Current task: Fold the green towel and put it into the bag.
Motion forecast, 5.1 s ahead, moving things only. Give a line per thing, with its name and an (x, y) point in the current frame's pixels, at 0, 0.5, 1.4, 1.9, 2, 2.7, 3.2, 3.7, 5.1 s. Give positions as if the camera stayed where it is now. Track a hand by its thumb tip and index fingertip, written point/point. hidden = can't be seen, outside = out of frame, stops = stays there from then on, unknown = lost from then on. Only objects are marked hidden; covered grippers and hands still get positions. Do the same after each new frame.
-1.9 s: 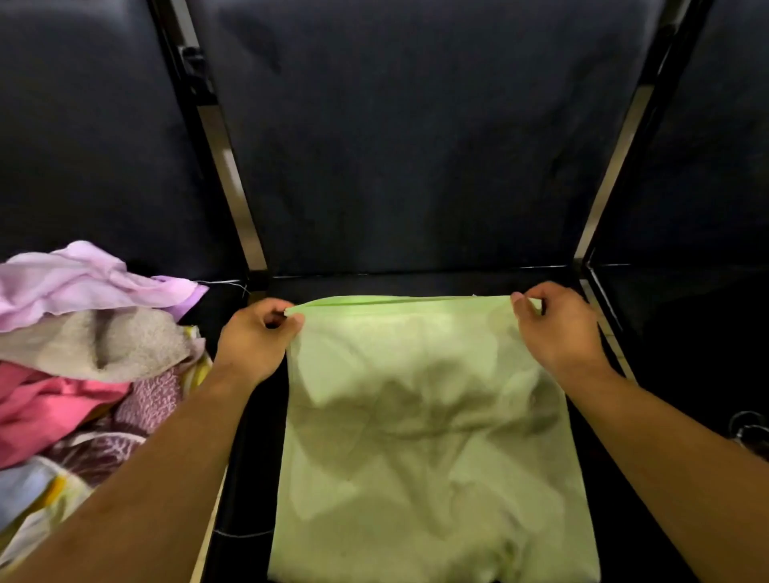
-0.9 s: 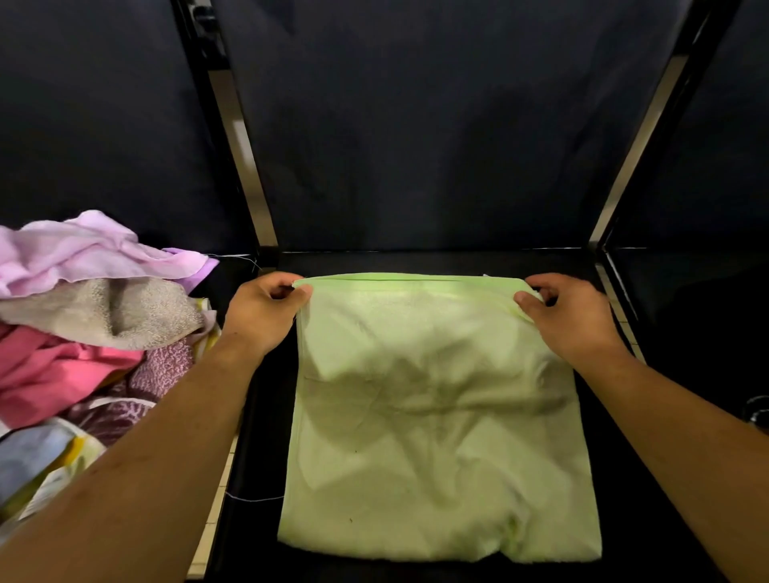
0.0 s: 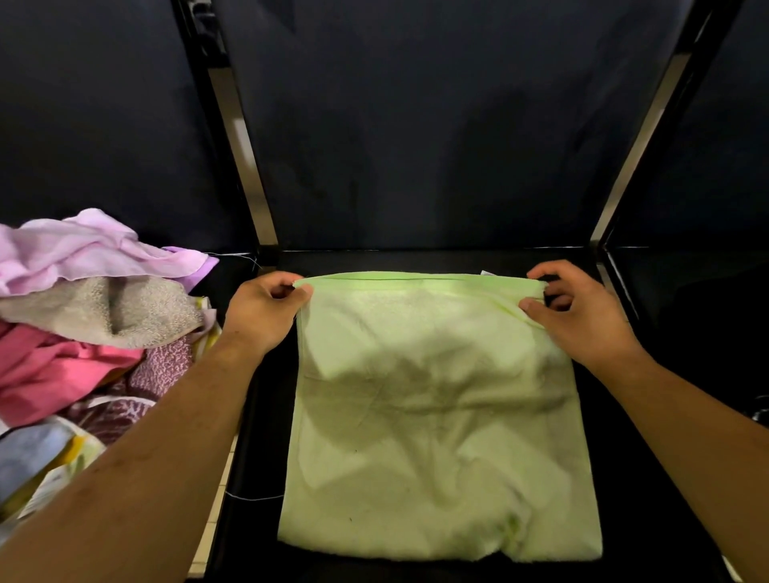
green towel: (437, 415) (438, 415) (434, 397) hidden hidden (410, 563) (403, 493) (396, 494) (293, 512)
left hand: (307, 283)/(307, 283) (306, 285)/(308, 285) (287, 256)/(294, 256) unknown
right hand: (519, 303)/(527, 278) (514, 308)/(518, 301) (555, 252)/(556, 261) unknown

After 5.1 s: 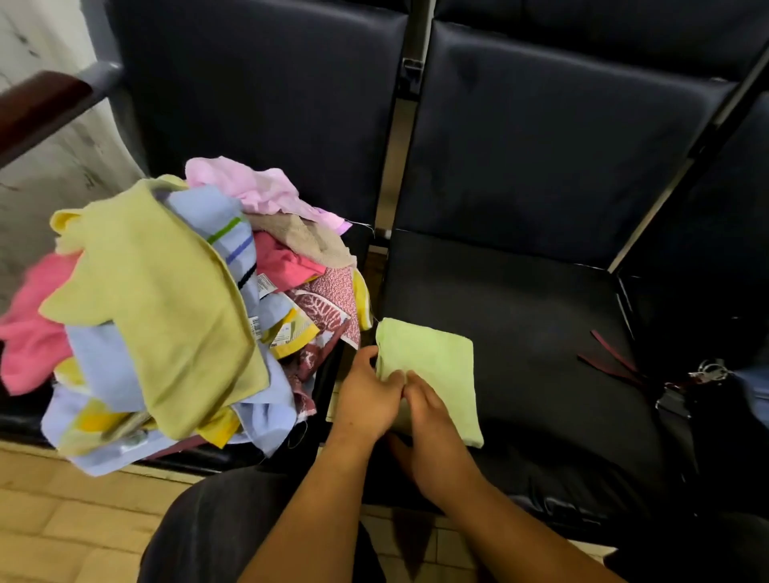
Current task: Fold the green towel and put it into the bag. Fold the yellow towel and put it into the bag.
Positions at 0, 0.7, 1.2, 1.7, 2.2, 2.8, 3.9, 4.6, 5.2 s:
green towel: (433, 375) (432, 379) (568, 383) outside outside outside outside hidden hidden
yellow towel: (162, 301) (162, 301) (162, 301) (162, 301) (162, 301) (162, 301) (162, 301) (162, 301) (163, 277)
left hand: (400, 370)/(383, 350) (404, 382)/(388, 338) (501, 351)/(521, 373) outside outside outside outside (613, 324)/(620, 296) (206, 346)/(190, 352)
right hand: (387, 430)/(397, 378) (449, 366)/(448, 373) (643, 365)/(605, 359) outside outside outside outside (672, 325)/(670, 334) (430, 339)/(419, 342)

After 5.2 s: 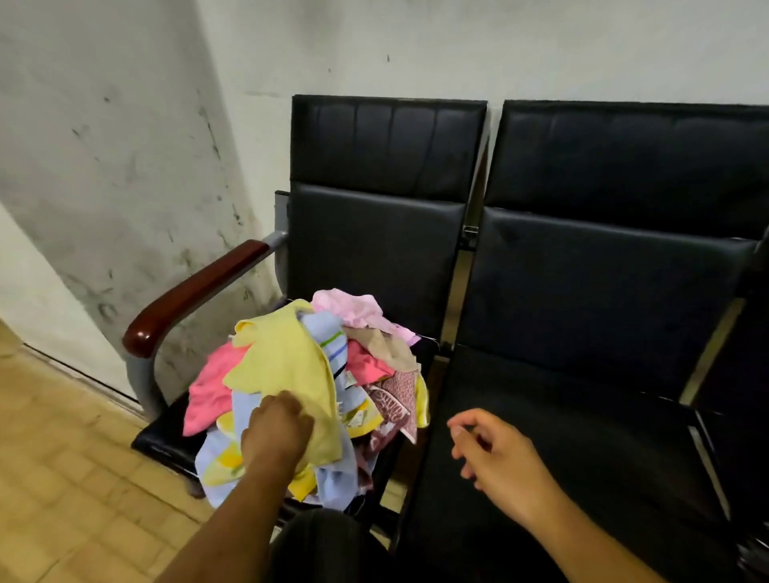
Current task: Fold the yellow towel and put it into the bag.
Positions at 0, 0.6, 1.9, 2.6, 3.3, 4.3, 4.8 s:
yellow towel: (288, 367) (398, 362) outside outside (691, 402) outside (576, 518)
left hand: (306, 417)/(296, 419) (399, 276)/(412, 292) (679, 479)/(663, 433) (646, 475)/(634, 489) (634, 281)/(625, 269) (536, 537)/(527, 540) (456, 421)/(456, 433)
right hand: (454, 428)/(445, 428) (459, 382)/(482, 328) (713, 447)/(684, 481) (669, 538)/(683, 571) (756, 324)/(725, 306) outside (652, 466)/(648, 460)

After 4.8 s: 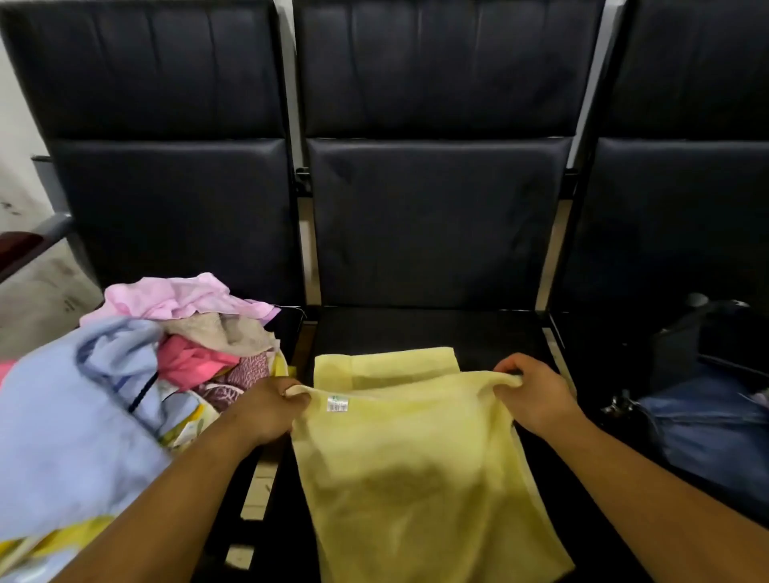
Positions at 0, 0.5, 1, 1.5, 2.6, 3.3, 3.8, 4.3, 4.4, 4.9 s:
yellow towel: (421, 469) (400, 419) (407, 423) (411, 422) (418, 435) (426, 470) (423, 464) (425, 465) (424, 465) (420, 408)
left hand: (304, 396)/(304, 410) (334, 360)/(335, 360) (318, 362)/(316, 360) (341, 375)/(333, 369) (358, 384)/(364, 370) (329, 378)/(315, 361) (314, 368)/(307, 372) (312, 359)/(315, 357) (313, 358)/(317, 354) (311, 318)/(317, 308)
right hand: (498, 384)/(494, 379) (445, 355)/(441, 363) (473, 348)/(472, 366) (456, 357)/(465, 338) (466, 348)/(473, 359) (479, 358)/(484, 364) (478, 347)/(486, 357) (484, 371)/(484, 347) (472, 365)/(485, 349) (495, 323)/(501, 324)

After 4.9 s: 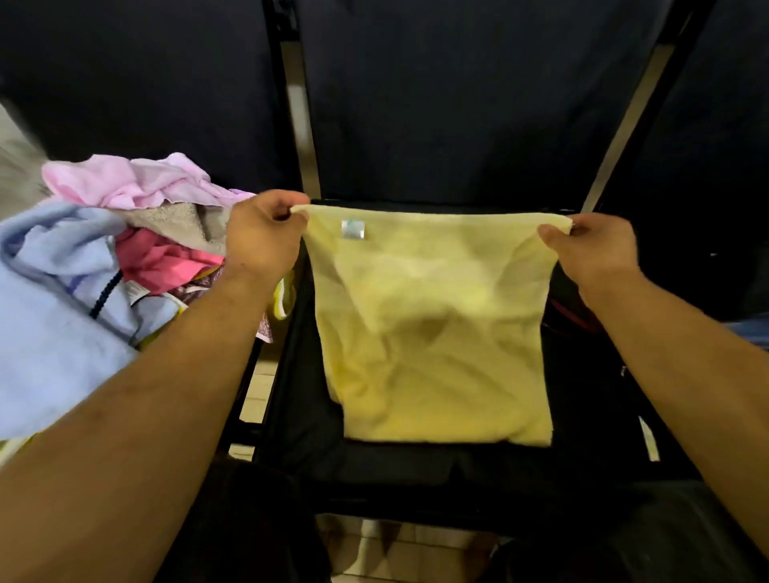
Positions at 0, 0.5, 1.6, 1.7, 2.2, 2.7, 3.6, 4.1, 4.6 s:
yellow towel: (435, 325) (443, 23) (475, 263) (434, 365) (427, 473) (430, 398) (418, 384) (401, 396) (349, 367)
left hand: (301, 212)/(308, 199) outside (118, 244)/(127, 216) (211, 374)/(221, 370) (265, 452)/(280, 445) (306, 334)/(313, 320) (453, 464)/(436, 411) (338, 369)/(342, 358) (322, 383)/(304, 356)
right hand: (539, 225)/(546, 226) outside outside (661, 405)/(650, 394) (601, 500)/(596, 509) (561, 360)/(563, 360) (526, 426)/(568, 445) (498, 389)/(503, 384) (339, 419)/(336, 394)

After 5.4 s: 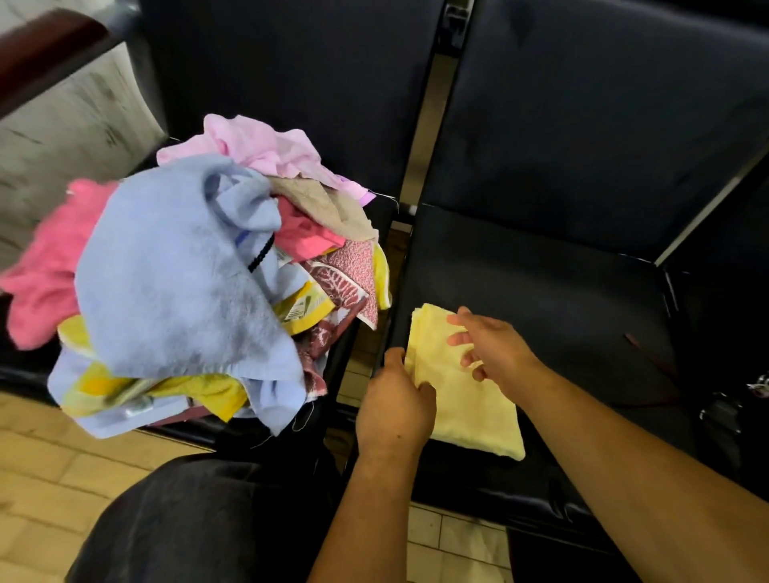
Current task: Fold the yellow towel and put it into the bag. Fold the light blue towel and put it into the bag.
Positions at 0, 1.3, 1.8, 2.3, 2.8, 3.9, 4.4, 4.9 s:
yellow towel: (463, 391) outside outside outside outside outside outside outside
left hand: (420, 382)/(399, 345) outside outside outside outside outside outside (751, 345)/(764, 334)
right hand: (459, 310)/(449, 321) outside outside outside outside outside outside outside

